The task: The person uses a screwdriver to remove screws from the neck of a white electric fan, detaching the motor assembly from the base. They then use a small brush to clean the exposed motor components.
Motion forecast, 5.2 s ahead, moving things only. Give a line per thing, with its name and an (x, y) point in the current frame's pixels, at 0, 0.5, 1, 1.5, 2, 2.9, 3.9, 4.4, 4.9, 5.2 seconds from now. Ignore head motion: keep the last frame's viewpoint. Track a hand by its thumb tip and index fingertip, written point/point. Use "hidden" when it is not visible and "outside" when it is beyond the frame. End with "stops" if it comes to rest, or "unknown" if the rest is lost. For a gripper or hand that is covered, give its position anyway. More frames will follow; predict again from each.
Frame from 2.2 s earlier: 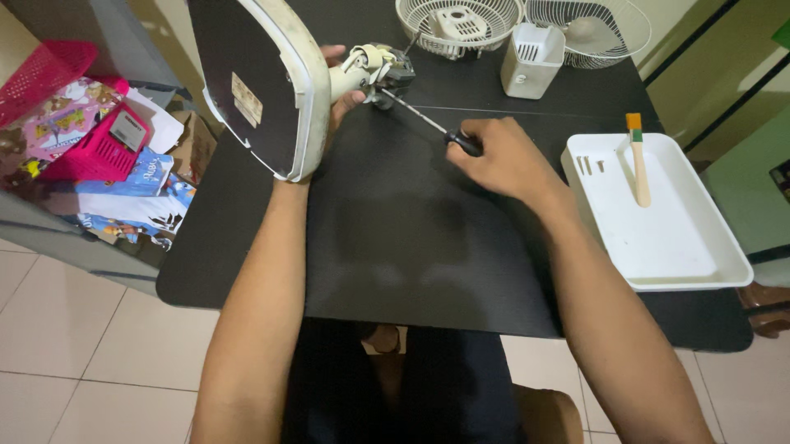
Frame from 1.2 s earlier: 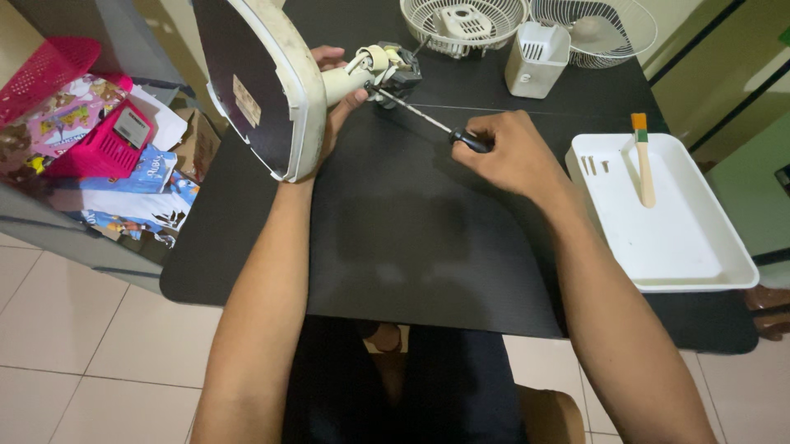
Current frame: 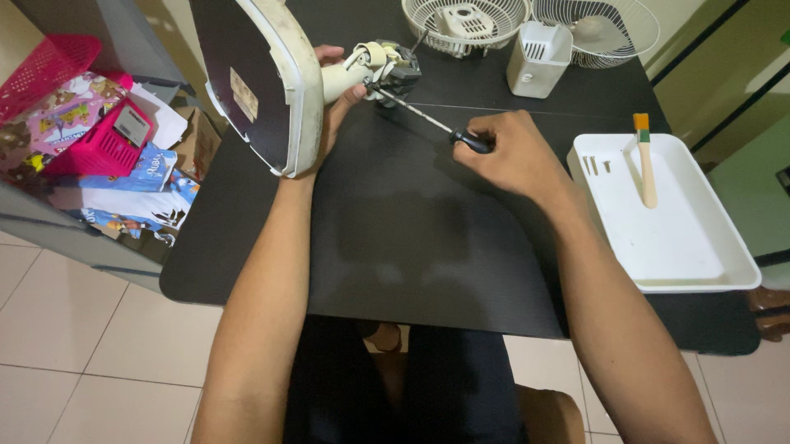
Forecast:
black-handled screwdriver: (457, 134) (460, 134) (457, 135) (458, 133) (458, 133) (458, 135) (458, 133) (458, 133) (461, 125) (483, 110)
right hand: (462, 149)/(473, 151) (464, 150)/(480, 148) (464, 150)/(472, 148) (465, 150)/(475, 153) (464, 150)/(474, 148) (464, 150)/(474, 151) (466, 149)/(477, 156) (465, 148)/(479, 149) (467, 148)/(478, 131) (452, 106)/(469, 118)

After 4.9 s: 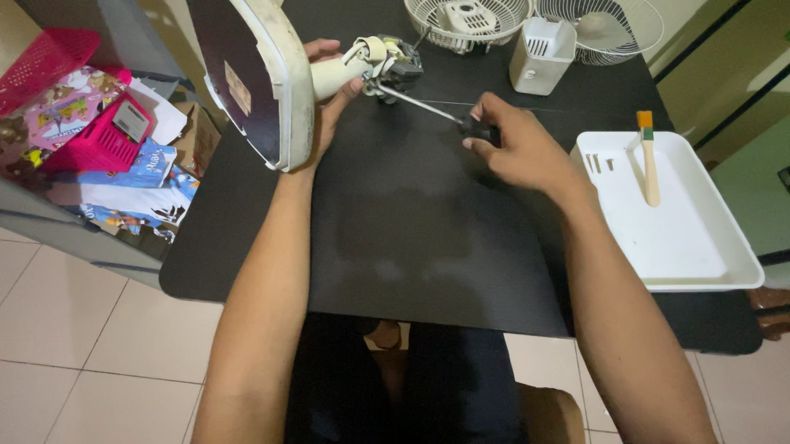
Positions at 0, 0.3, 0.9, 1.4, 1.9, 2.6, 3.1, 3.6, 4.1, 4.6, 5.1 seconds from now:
black-handled screwdriver: (463, 122) (486, 106) (406, 82) (411, 82) (412, 85) (413, 85) (416, 84) (412, 86) (417, 87) stops
left hand: (364, 86)/(336, 48) (360, 84)/(331, 48) (357, 82)/(334, 54) (357, 84)/(337, 57) (357, 83)/(338, 58) (358, 85)/(342, 60) stops
right hand: (469, 145)/(480, 128) (454, 102)/(471, 115) (367, 69)/(365, 94) (368, 75)/(364, 98) (369, 81)/(365, 93) (372, 78)/(367, 93) (373, 85)/(371, 93) (374, 84)/(369, 92) (375, 85)/(372, 85) (375, 85)/(371, 85) (376, 92)/(373, 88)

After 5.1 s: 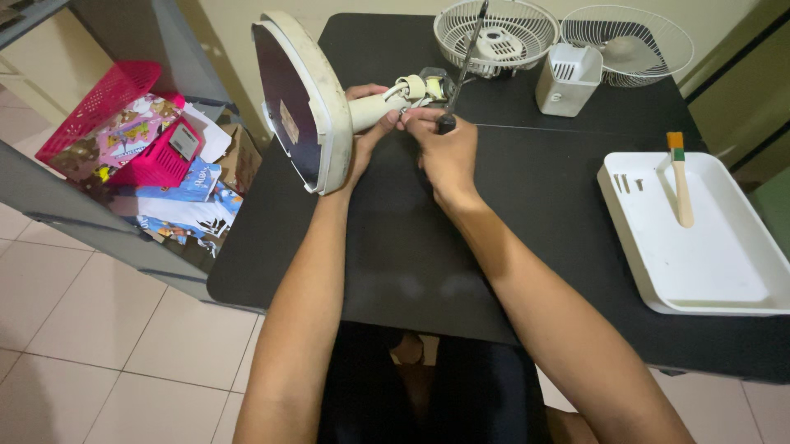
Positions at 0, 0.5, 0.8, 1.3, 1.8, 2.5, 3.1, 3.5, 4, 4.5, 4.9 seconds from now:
white fan base with neck: (320, 111) (321, 109) (309, 109) (286, 109) (289, 101) (291, 98) (294, 97) (302, 94) (306, 95) (318, 92) (313, 95)
gray fan motor assembly: (434, 88) (434, 87) (431, 87) (418, 84) (419, 83) (418, 86) (419, 81) stops
left hand: (397, 113)/(384, 91) (399, 113)/(385, 92) (390, 112)/(379, 94) (368, 103)/(359, 92) (371, 101)/(350, 90) (373, 104)/(365, 92) (373, 108)/(380, 106) (377, 111)/(382, 109) (379, 115)/(377, 110) stops
right hand: (409, 118)/(406, 114) (412, 119)/(409, 119) (421, 115)/(419, 114) (431, 112)/(430, 112) stops

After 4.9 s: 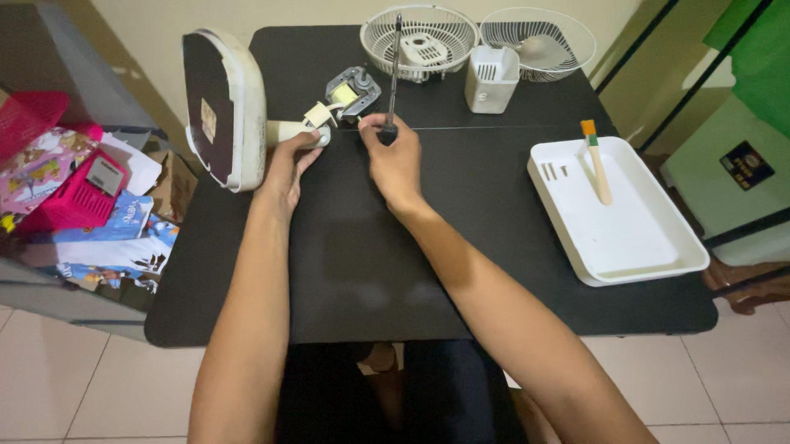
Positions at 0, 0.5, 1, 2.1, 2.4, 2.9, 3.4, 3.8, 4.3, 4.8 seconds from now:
white fan base with neck: (242, 117) (227, 129) stops
black-handled screwdriver: (389, 126) (416, 120) (493, 129) (598, 165) (588, 170) (578, 176) (598, 150) (562, 137) (443, 138) (433, 116)
right hand: (363, 125)/(361, 126) (377, 118)/(378, 118) (451, 125)/(442, 118) (581, 196)/(578, 187) (572, 197)/(575, 195) (564, 197)/(567, 192) (573, 167)/(585, 180) (546, 156)/(555, 121) (444, 151)/(453, 135) (415, 119)/(423, 127)

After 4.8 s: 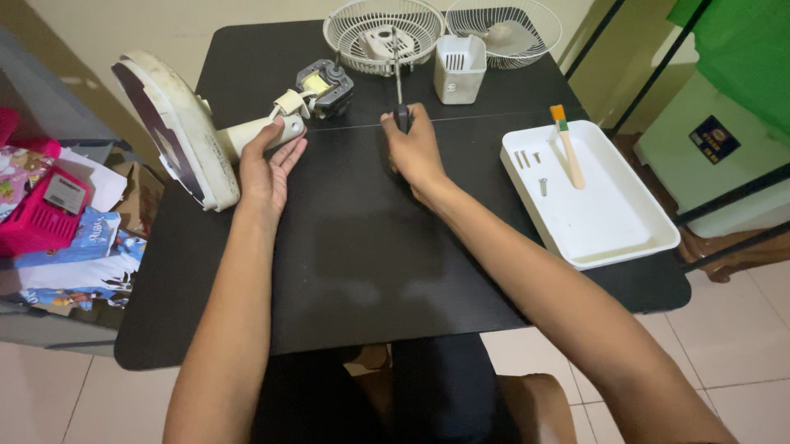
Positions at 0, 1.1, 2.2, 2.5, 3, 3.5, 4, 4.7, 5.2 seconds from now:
white fan base with neck: (193, 136) (192, 131) (184, 125) (183, 120) (191, 108) (145, 134) (147, 127) (185, 104) (169, 109)
gray fan motor assembly: (325, 88) (350, 104) (369, 130) (370, 131) (370, 135) (378, 133) (393, 128) (414, 115) (413, 117)
black-handled screwdriver: (401, 110) (408, 113) (399, 110) (401, 107) (400, 108) (410, 104) (428, 101) (455, 101) (451, 100)
left hand: (276, 121)/(284, 118) (266, 117)/(281, 118) (264, 122)/(275, 128) (266, 121)/(273, 130) (267, 123)/(275, 125) (210, 125)/(222, 125) (220, 123)/(228, 124) (261, 127)/(265, 134) (249, 122)/(256, 129)
right hand: (384, 113)/(393, 121) (367, 138)/(406, 127) (352, 159)/(391, 113) (357, 158)/(394, 113) (360, 158)/(395, 118) (370, 155)/(404, 114) (383, 139)/(423, 107) (405, 116)/(444, 94) (403, 118)/(439, 93)

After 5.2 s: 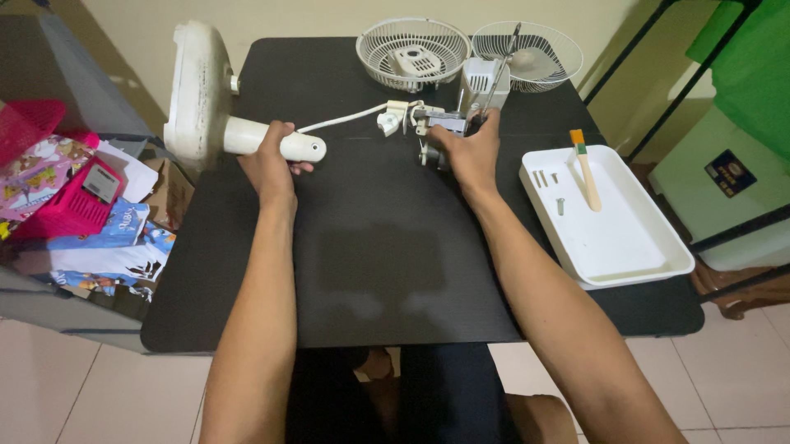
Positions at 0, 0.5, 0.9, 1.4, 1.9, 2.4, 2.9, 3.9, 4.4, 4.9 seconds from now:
white fan base with neck: (215, 109) (232, 112) (244, 111) (253, 111) (252, 109) (253, 109) (254, 110) (253, 110) (257, 109) (265, 110)
black-handled screwdriver: (480, 115) (474, 115) (472, 115) (469, 119) (469, 117) (466, 117) (467, 114) (471, 115) (471, 104) (520, 105)
left hand: (287, 125)/(292, 132) (287, 131)/(290, 136) (295, 134)/(294, 140) (301, 138)/(297, 144) (300, 141)/(296, 147) (300, 142)/(300, 145) (302, 142)/(299, 146) (301, 140)/(300, 147) (305, 142)/(299, 147) (310, 144)/(304, 149)
right hand: (433, 129)/(468, 108) (427, 133)/(466, 118) (426, 132)/(463, 121) (424, 128)/(470, 114) (422, 126)/(466, 116) (423, 130)/(470, 115) (419, 131)/(474, 114) (461, 117)/(473, 117) (466, 116)/(476, 91) (517, 130)/(527, 108)

